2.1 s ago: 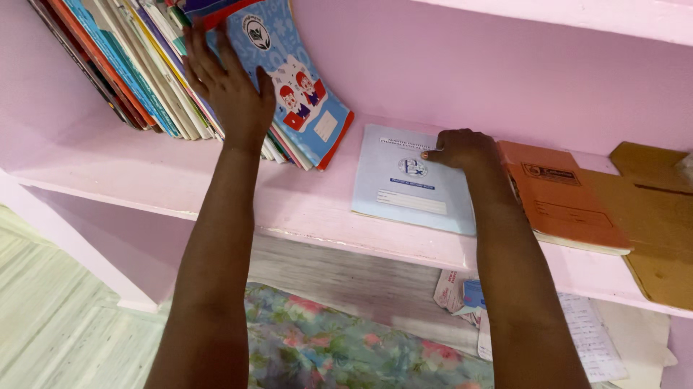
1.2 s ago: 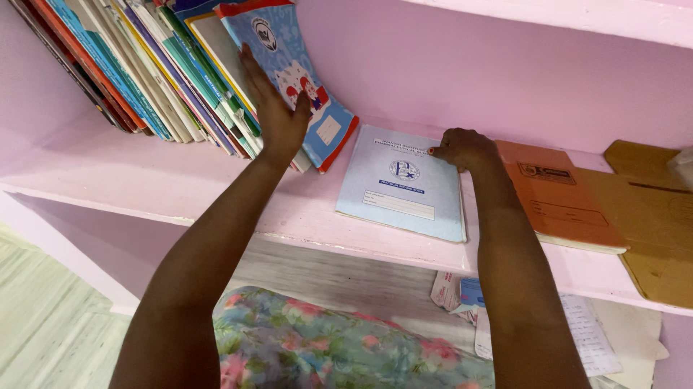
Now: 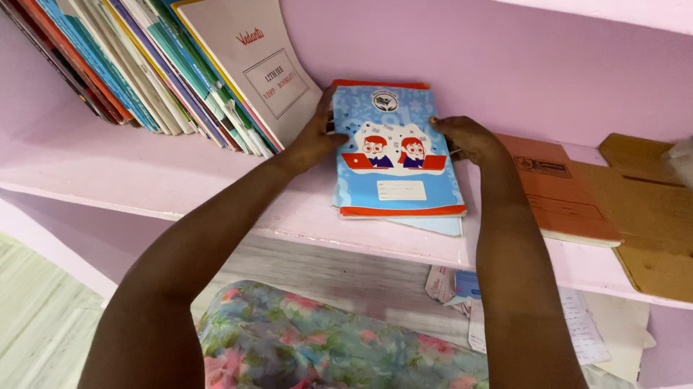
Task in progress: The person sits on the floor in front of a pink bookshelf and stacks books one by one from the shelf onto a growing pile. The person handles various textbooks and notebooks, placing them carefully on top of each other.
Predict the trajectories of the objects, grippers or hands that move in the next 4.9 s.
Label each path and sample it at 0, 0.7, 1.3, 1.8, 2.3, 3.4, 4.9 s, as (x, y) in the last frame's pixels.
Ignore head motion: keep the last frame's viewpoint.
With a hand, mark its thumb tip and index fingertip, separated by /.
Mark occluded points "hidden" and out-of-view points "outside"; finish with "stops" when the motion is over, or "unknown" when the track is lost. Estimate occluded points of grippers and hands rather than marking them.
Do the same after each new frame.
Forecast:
light blue cartoon notebook with red trim: (394, 149) (401, 166) (401, 165) (413, 170) (411, 168) (411, 169) (413, 210)
white Vedantu JEE booklet: (263, 67) (263, 67) (263, 67) (263, 67) (263, 67) (282, 75) (345, 76)
left hand: (347, 140)/(335, 86) (352, 150)/(361, 125) (353, 150)/(361, 134) (355, 157)/(364, 133) (288, 83)/(276, 34) (283, 82)/(223, 41) (286, 81)/(254, 34)
right hand: (431, 118)/(431, 133) (444, 150)/(458, 162) (449, 153)/(464, 161) (449, 151)/(467, 161) (446, 150)/(465, 165) (443, 148)/(464, 166) (424, 85)/(385, 93)

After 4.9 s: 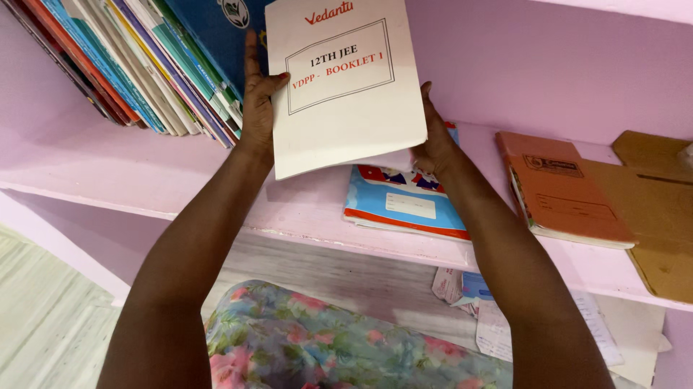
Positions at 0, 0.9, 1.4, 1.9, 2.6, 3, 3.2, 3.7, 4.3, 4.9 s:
light blue cartoon notebook with red trim: (406, 197) (406, 197) (406, 197) (406, 197) (460, 249) (459, 252) (456, 254) hidden hidden hidden
white Vedantu JEE booklet: (344, 78) (408, 166) (417, 173) (427, 184) (440, 179) (440, 183) (436, 186) (436, 190) (433, 187) (428, 185)
left hand: (287, 81)/(255, 34) (364, 153)/(350, 123) (365, 151)/(365, 125) (373, 225)/(363, 168) (364, 216)/(361, 179) (363, 220)/(358, 181) (365, 221)/(360, 181) (364, 215)/(355, 186) (356, 213)/(355, 200) (355, 217)/(353, 198)
right hand: (427, 84)/(388, 92) (449, 152)/(462, 163) (452, 156)/(469, 170) (475, 180)/(484, 188) (480, 238)/(482, 211) (476, 245)/(482, 215) (474, 246)/(479, 217) (477, 249)/(478, 222) (467, 234)/(469, 219) (479, 240)/(475, 225)

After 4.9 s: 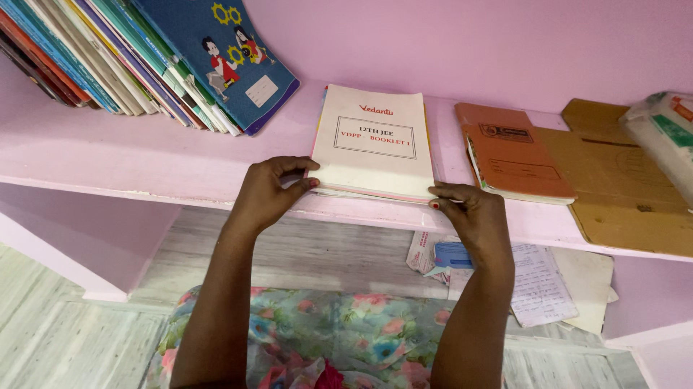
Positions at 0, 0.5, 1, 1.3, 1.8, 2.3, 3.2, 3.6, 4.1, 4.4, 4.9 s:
left hand: (316, 184)/(314, 165) (315, 187)/(316, 166) (317, 189)/(323, 174) (318, 190)/(325, 173) (322, 189)/(321, 170) (325, 191)/(326, 171) (331, 192)/(329, 165) (334, 191)/(328, 162) (332, 186)/(326, 163) (330, 184)/(322, 161) (329, 176)/(321, 158)
right hand: (437, 200)/(434, 187) (434, 205)/(434, 187) (444, 195)/(445, 179) (440, 196)/(443, 181) (440, 199)/(442, 185) (438, 202)/(442, 183) (433, 200)/(433, 179) (427, 194)/(433, 177) stops

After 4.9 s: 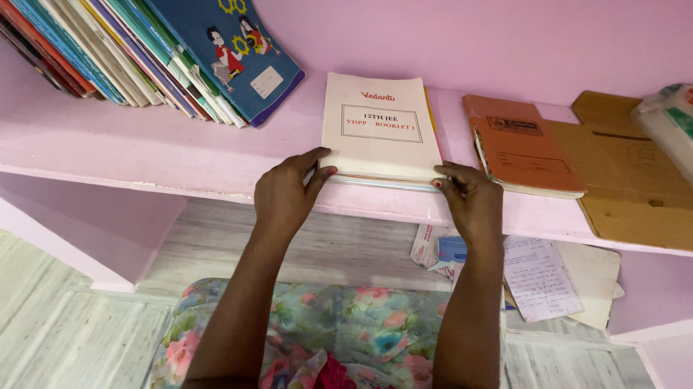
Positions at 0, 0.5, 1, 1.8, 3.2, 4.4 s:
dark blue notebook with gear cartoon: (227, 41) (227, 41) (227, 41) (227, 41) (328, 34) (372, 120)
left hand: (332, 170)/(324, 152) (324, 174)/(321, 156) (333, 181)/(322, 155) (243, 130)/(236, 111) (283, 78)/(288, 45) (328, 123)/(326, 96)
right hand: (437, 183)/(441, 167) (438, 183)/(441, 169) (433, 188)/(440, 171) (426, 191)/(437, 163) (425, 190)/(436, 165) (433, 179)/(435, 163)

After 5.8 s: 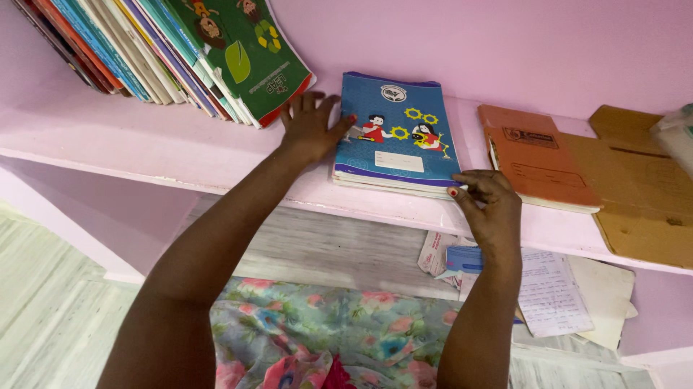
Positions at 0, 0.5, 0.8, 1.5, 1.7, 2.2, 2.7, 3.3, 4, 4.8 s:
green LEAP book: (247, 50) (251, 48) (252, 50) (271, 55) (278, 52) (274, 31) (385, 104) (386, 117) (391, 118) (395, 121)
left hand: (352, 122)/(333, 95) (268, 70)/(204, 39) (249, 68)/(191, 44) (270, 69)/(223, 37) (269, 70)/(231, 36) (255, 57)/(227, 26) (349, 116)/(351, 90) (349, 108)/(330, 74) (360, 192)/(365, 183) (337, 141)/(334, 109)
right hand: (449, 191)/(455, 175) (447, 189)/(454, 172) (447, 189)/(453, 172) (449, 188)/(454, 172) (448, 187)/(453, 171) (448, 188)/(453, 173) (452, 188)/(482, 151) (450, 192)/(456, 171) (450, 193)/(462, 157) (452, 192)/(453, 171)

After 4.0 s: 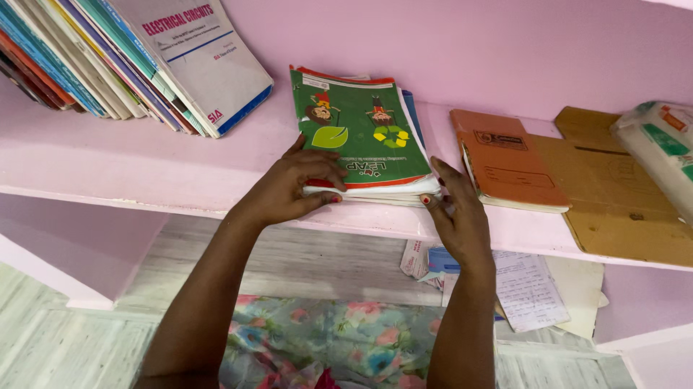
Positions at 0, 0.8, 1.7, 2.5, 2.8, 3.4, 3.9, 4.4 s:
green LEAP book: (357, 128) (359, 128) (359, 128) (382, 92) (376, 126) (370, 125) (366, 127) (367, 130)
left hand: (335, 201)/(340, 191) (311, 150)/(306, 118) (306, 121)/(314, 115) (339, 93)/(340, 74) (341, 112)/(345, 106) (335, 114)/(314, 86) (331, 114)/(312, 88) (349, 138)/(337, 103)
right hand: (424, 197)/(434, 162) (426, 197)/(427, 175) (421, 198)/(427, 178) (423, 198)/(445, 165) (432, 194)/(446, 172) (425, 192)/(437, 169) (422, 196)/(434, 171) (426, 195)/(426, 181)

